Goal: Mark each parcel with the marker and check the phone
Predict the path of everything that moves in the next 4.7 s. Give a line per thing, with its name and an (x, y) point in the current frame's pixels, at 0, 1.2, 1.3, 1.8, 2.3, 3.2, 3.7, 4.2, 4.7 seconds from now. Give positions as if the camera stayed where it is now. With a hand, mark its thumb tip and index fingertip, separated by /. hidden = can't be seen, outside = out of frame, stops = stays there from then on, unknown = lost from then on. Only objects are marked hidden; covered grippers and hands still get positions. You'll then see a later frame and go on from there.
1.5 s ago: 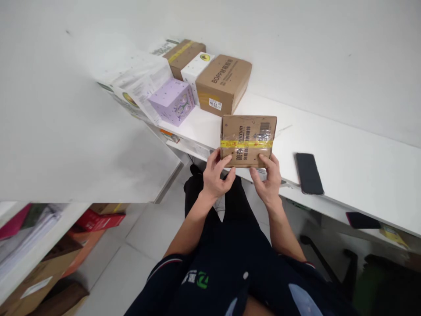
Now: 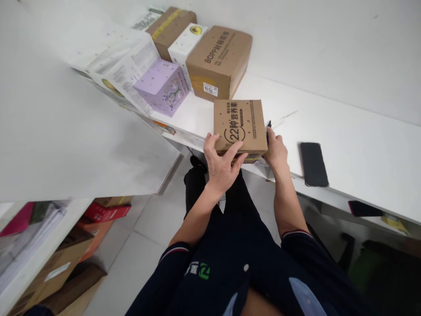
small brown cardboard box printed 22: (240, 130) (240, 125) (239, 125) (240, 125) (241, 121) stops
black marker pen: (269, 128) (291, 135) (291, 135) (291, 134) (290, 129) (269, 141) stops
black smartphone: (314, 164) (314, 164) (314, 164) (314, 164) (314, 164) (309, 160) (272, 167) (242, 172) (250, 165)
left hand: (243, 154)/(240, 143) (244, 148)/(240, 139) (244, 148)/(240, 139) (244, 147)/(239, 139) (243, 141)/(239, 132) (237, 172)/(241, 164) (264, 198)/(265, 170) (224, 177)/(233, 163) (229, 165)/(240, 156)
right hand: (261, 144)/(267, 129) (285, 127)/(276, 132) (285, 127)/(275, 131) (284, 127)/(273, 130) (285, 129)/(284, 120) (297, 163)/(324, 151) (261, 177)/(284, 155) (258, 173)/(260, 163) (264, 165)/(266, 159)

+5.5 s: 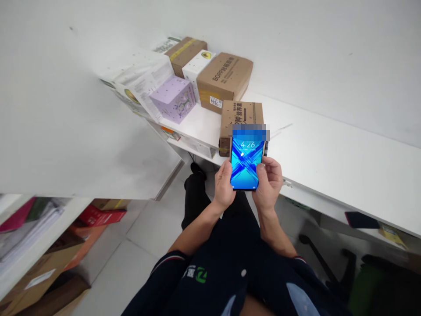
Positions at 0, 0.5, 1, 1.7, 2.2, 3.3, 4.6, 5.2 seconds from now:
small brown cardboard box printed 22: (241, 117) (241, 117) (241, 117) (241, 126) (206, 114) (191, 103) (191, 104) (192, 106)
large brown BOPP cardboard box: (225, 81) (225, 81) (225, 81) (225, 81) (225, 81) (225, 81) (225, 81) (241, 91)
black marker pen: (266, 147) (266, 147) (266, 147) (266, 147) (266, 147) (266, 147) (268, 143) (279, 105)
black smartphone: (247, 159) (247, 158) (268, 160) (303, 165) (303, 163) (310, 166) stops
right hand: (259, 164)/(261, 160) (262, 164)/(261, 159) (243, 187)/(263, 157) (291, 173)/(318, 165) (292, 170)/(315, 165) (287, 157)/(285, 156) (265, 144)/(272, 133) (269, 111)/(271, 105)

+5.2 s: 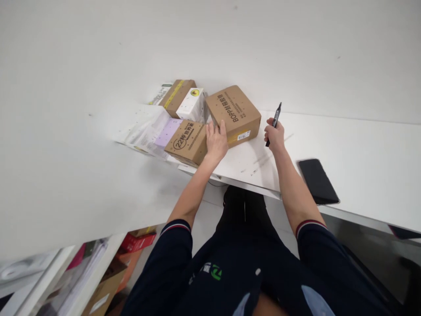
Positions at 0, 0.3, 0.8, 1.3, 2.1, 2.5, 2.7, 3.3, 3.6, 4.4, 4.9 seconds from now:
large brown BOPP cardboard box: (234, 115) (245, 133) (254, 151) (253, 154) (262, 167) (264, 163) (263, 164) (258, 160) (258, 161) (257, 166) (264, 160)
black marker pen: (274, 124) (276, 153) (310, 175) (301, 169) (316, 195) (299, 201) (307, 199) (310, 184) (323, 184) (326, 165) (353, 177)
left hand: (223, 137)/(223, 121) (228, 158)/(226, 137) (223, 174)/(215, 161) (241, 191)/(220, 165) (233, 188)/(221, 164) (235, 190)/(229, 174) (234, 190)/(226, 169) (233, 179)/(225, 162) (231, 181)/(214, 157) (236, 180)/(223, 164) (241, 178)/(235, 167)
right hand: (265, 130)/(266, 122) (267, 160)/(267, 151) (295, 171)/(296, 166) (294, 163)/(292, 163) (309, 189)/(303, 185) (291, 195)/(291, 190) (298, 194)/(298, 185) (302, 179)/(300, 172) (310, 180)/(310, 169) (308, 164)/(311, 151) (345, 175)/(364, 155)

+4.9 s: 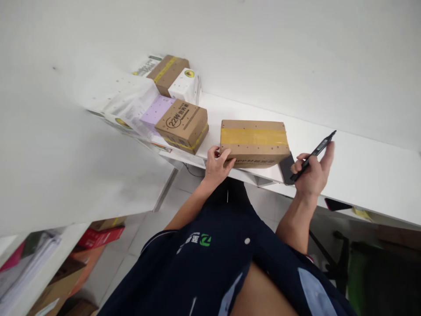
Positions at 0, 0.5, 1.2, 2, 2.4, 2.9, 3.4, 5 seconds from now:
large brown BOPP cardboard box: (255, 144) (250, 141) (253, 140) (253, 141) (249, 134) (249, 133) (252, 135) (252, 135)
black marker pen: (314, 155) (273, 132) (256, 136) (266, 138) (282, 162) (272, 165) stops
black smartphone: (287, 170) (287, 170) (287, 170) (287, 170) (287, 170) (287, 170) (292, 166) (235, 169)
left hand: (233, 159)/(228, 150) (237, 158)/(228, 150) (236, 158)/(226, 150) (236, 158)/(226, 150) (232, 148)/(222, 139) (230, 147)/(223, 139) (225, 157)/(219, 148) (217, 169)/(229, 164)
right hand: (310, 154)/(321, 141) (277, 134)/(266, 131) (244, 136)/(241, 141) (257, 135)/(252, 139) (281, 160)/(277, 153) (276, 162)/(276, 151) (283, 167)/(304, 160) (244, 168)/(248, 159)

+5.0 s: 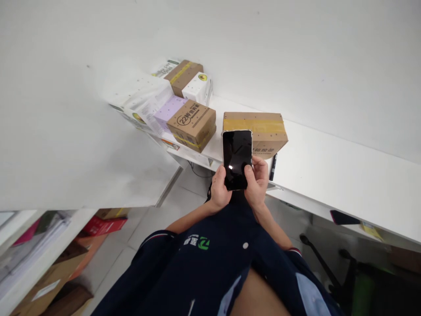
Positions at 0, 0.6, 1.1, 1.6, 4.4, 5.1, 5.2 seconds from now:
small brown cardboard box printed 22: (191, 125) (191, 125) (191, 125) (191, 125) (195, 123) (243, 146) (243, 146)
large brown BOPP cardboard box: (257, 133) (257, 133) (257, 133) (257, 133) (345, 137) stops
black smartphone: (237, 160) (239, 160) (241, 159) (265, 162) (298, 179) stops
left hand: (221, 166)/(233, 163) (221, 166)/(228, 162) (221, 165)/(233, 161) (258, 184)/(262, 169) (202, 138)/(186, 118) (228, 152)/(219, 134) (229, 153)/(222, 136)
right hand: (247, 167)/(252, 159) (246, 167)/(251, 160) (248, 168)/(253, 159) (248, 189)/(266, 164) (331, 145)/(338, 140) (262, 154)/(260, 154) (262, 155)/(261, 153)

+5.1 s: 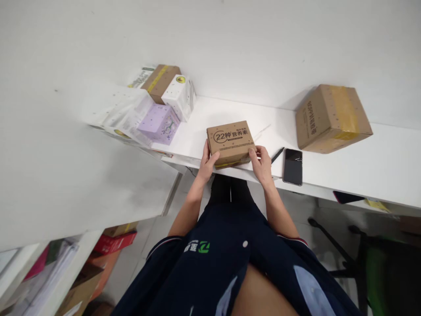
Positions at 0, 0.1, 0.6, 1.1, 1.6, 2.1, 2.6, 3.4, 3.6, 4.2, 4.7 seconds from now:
small brown cardboard box printed 22: (231, 144) (230, 144) (229, 145) (228, 146) (229, 147) (233, 146) (236, 148) (237, 146) (237, 145) (239, 143) (238, 140)
black marker pen: (277, 155) (277, 155) (277, 155) (277, 155) (277, 155) (277, 155) (277, 155) (277, 155) (271, 158) (298, 157) (257, 138)
left hand: (217, 152)/(206, 136) (218, 153)/(209, 136) (216, 166)/(209, 156) (203, 148)/(205, 142) (211, 153)/(210, 142) (216, 164)/(210, 152) (224, 168)/(217, 155) (225, 166)/(221, 157) (226, 164)/(221, 156) (229, 162)/(222, 154) (230, 162)/(222, 154)
right hand: (251, 149)/(251, 149) (251, 149)/(251, 148) (246, 166)/(248, 163) (257, 155)/(255, 149) (250, 156)/(251, 146) (248, 166)/(253, 159) (247, 172)/(258, 155) (269, 157)/(269, 148) (269, 158)/(266, 158) (286, 147)/(277, 144) (236, 131)/(237, 138)

